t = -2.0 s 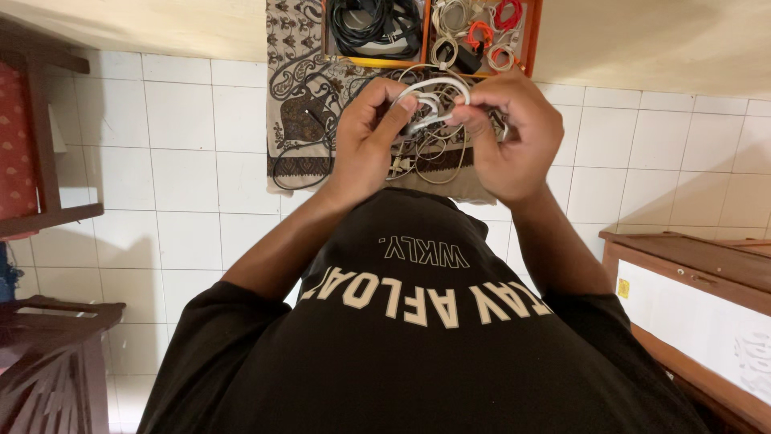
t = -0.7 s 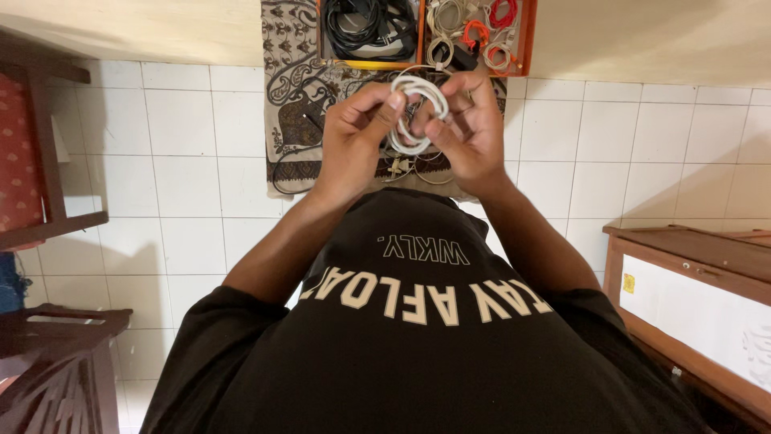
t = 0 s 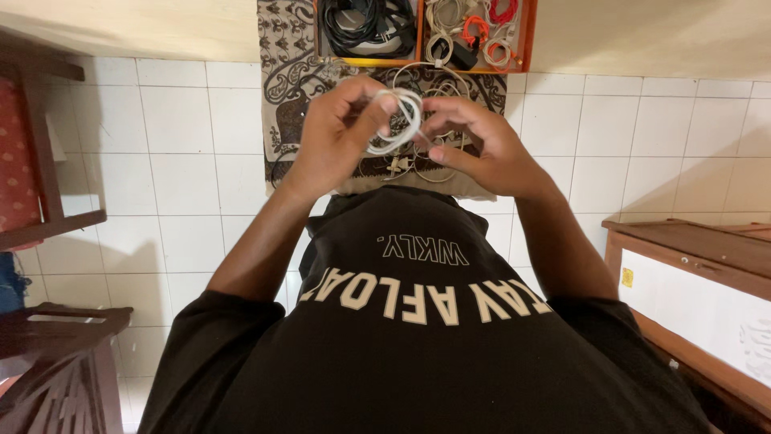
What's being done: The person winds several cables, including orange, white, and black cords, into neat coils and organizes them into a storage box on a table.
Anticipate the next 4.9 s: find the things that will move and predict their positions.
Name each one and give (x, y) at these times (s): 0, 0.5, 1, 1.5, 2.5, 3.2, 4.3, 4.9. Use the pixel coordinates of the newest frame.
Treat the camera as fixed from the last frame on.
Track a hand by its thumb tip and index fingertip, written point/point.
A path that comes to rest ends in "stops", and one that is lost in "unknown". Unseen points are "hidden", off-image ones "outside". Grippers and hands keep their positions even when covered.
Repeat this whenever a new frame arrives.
white cable: (393, 121) (408, 147) (410, 135) (398, 115) (434, 115) (393, 147) (292, 131) (283, 136)
left hand: (389, 102)/(393, 110) (394, 145)/(404, 145) (405, 163)/(414, 143) (383, 109)/(396, 113) (407, 123)/(411, 107) (376, 142)/(383, 155) (287, 126)/(303, 137) (305, 131)/(318, 133)
right hand: (429, 150)/(421, 111) (431, 140)/(431, 143) (435, 131)/(431, 130) (445, 124)/(437, 119) (432, 129)/(453, 129) (413, 169)/(409, 134) (359, 126)/(360, 110) (321, 167)/(329, 155)

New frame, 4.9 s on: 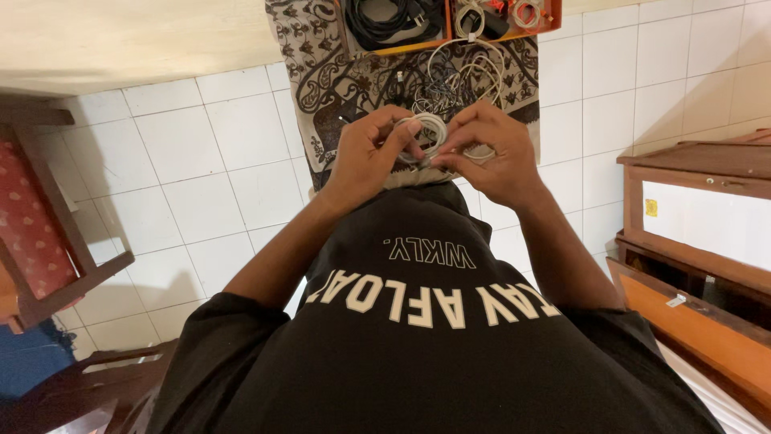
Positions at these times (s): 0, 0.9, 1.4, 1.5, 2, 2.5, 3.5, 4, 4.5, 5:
white cable: (423, 137) (478, 133) (524, 93) (524, 88) (520, 10) (497, 1) outside stops
thick black USB cable: (368, 160) (368, 160) (368, 160) (368, 160) (368, 160) (368, 160) (347, 154) (330, 169) (366, 171) (400, 167)
left hand: (413, 126)/(419, 126) (473, 153)/(483, 120) (531, 111)/(526, 72) (533, 107)/(525, 75) (469, 121)/(443, 102) (448, 144)/(429, 117) (371, 153)/(366, 139) (326, 141)/(301, 114) (303, 147)/(306, 149) (221, 81)/(241, 94)
right hand: (436, 161)/(446, 147) (486, 148)/(485, 140) (562, 111)/(552, 70) (577, 111)/(571, 51) (535, 19)/outside (499, 19)/outside (466, 127)/(467, 110) (343, 170)/(343, 172) (494, 127)/(469, 140) (526, 172)/(517, 173)

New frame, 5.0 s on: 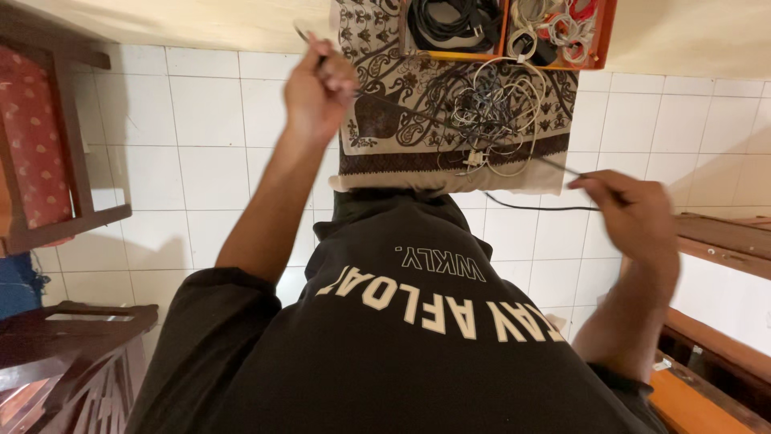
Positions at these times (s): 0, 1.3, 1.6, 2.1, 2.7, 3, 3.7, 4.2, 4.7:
thick black USB cable: (488, 142) (423, 160) (394, 133) (400, 142) (417, 167) (417, 161) (409, 117) (457, 129) (523, 131)
left hand: (305, 42)/(324, 57) (413, 160)/(426, 190) (384, 117)/(424, 110) (391, 114)/(405, 135) (428, 154)/(455, 162) (421, 138)/(445, 143) (425, 125)/(434, 74) (461, 129)/(469, 90) (483, 111)/(521, 109)
right hand: (584, 184)/(573, 184) (450, 118)/(452, 127) (410, 170)/(417, 168) (417, 176)/(418, 171) (440, 132)/(448, 139) (428, 141)/(432, 135) (437, 152)/(443, 150) (457, 163)/(468, 147) (520, 154)/(516, 152)

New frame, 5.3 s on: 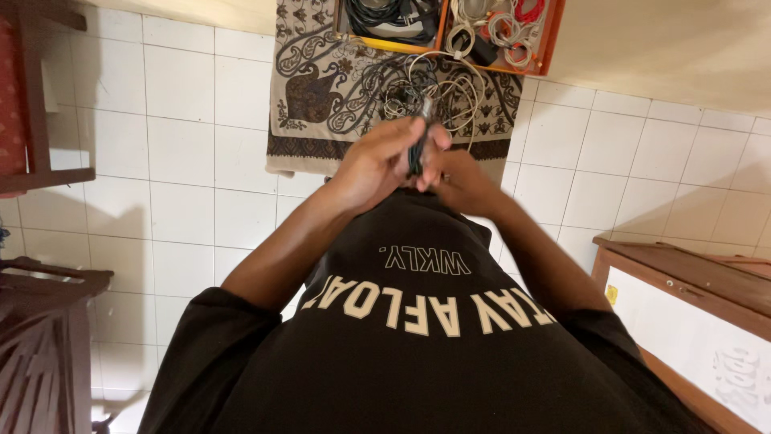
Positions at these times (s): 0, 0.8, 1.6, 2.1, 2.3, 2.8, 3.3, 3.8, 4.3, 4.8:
thick black USB cable: (418, 147) (417, 120) (411, 104) (443, 161) (434, 165) (426, 167) (430, 148) (422, 127) (432, 135) (426, 130)
left hand: (415, 121)/(443, 146) (397, 81)/(456, 97) (352, 68)/(441, 73) (436, 172)/(431, 185) (430, 161)/(427, 180) (441, 157)/(426, 181) (420, 157)/(425, 144) (411, 132)/(413, 116) (434, 143)/(434, 129) (412, 131)/(419, 125)
right hand: (419, 177)/(421, 175) (437, 152)/(442, 157) (430, 161)/(426, 165) (456, 148)/(458, 137) (447, 157)/(455, 148) (441, 155)/(458, 147) (451, 132)/(469, 127) (451, 134)/(462, 137) (444, 124)/(465, 125) (453, 143)/(442, 132)

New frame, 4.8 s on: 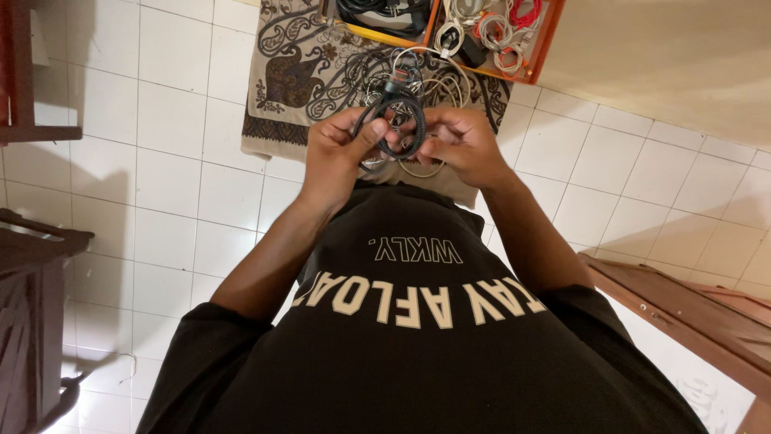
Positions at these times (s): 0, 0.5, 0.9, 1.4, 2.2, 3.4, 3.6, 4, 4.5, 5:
thick black USB cable: (396, 125) (361, 99) (401, 120) (423, 131) (410, 148) (417, 138) (425, 137) (425, 126) (446, 145) (427, 153)
left hand: (381, 124)/(390, 119) (345, 106)/(351, 103) (390, 128)/(390, 112) (415, 150)/(419, 131) (391, 130)/(396, 137) (403, 113)/(396, 138) (414, 118)/(399, 141) (410, 127)/(405, 125) (426, 150)/(427, 138) (405, 164)/(417, 140)
right hand: (423, 142)/(414, 130) (489, 96)/(484, 91) (471, 125)/(464, 115) (423, 138)/(422, 125) (463, 122)/(457, 119) (493, 117)/(498, 113) (440, 147)/(456, 139) (431, 142)/(441, 135) (445, 128)/(476, 110) (412, 149)/(435, 112)

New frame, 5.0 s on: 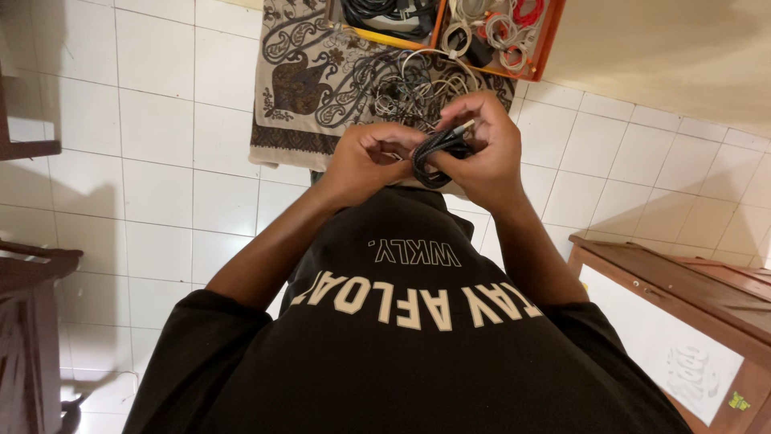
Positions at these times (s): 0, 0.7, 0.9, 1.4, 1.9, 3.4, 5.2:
thick black USB cable: (440, 154) (292, 148) (261, 148) (238, 140) (267, 138) (470, 4) outside
thin black cable: (379, 87) (379, 87) (379, 87) (379, 87) (379, 87) (368, 119) (239, 2)
left hand: (416, 166)/(428, 141) (324, 154)/(324, 139) (299, 142)/(302, 125) (268, 121)/(278, 115) (295, 125)/(305, 122) (365, 133)/(361, 130) outside
right hand: (425, 151)/(448, 114) (319, 165)/(333, 130) (301, 157)/(306, 116) (291, 149)/(290, 115) (310, 146)/(307, 119) (474, 10)/outside (705, 65)/(687, 69)

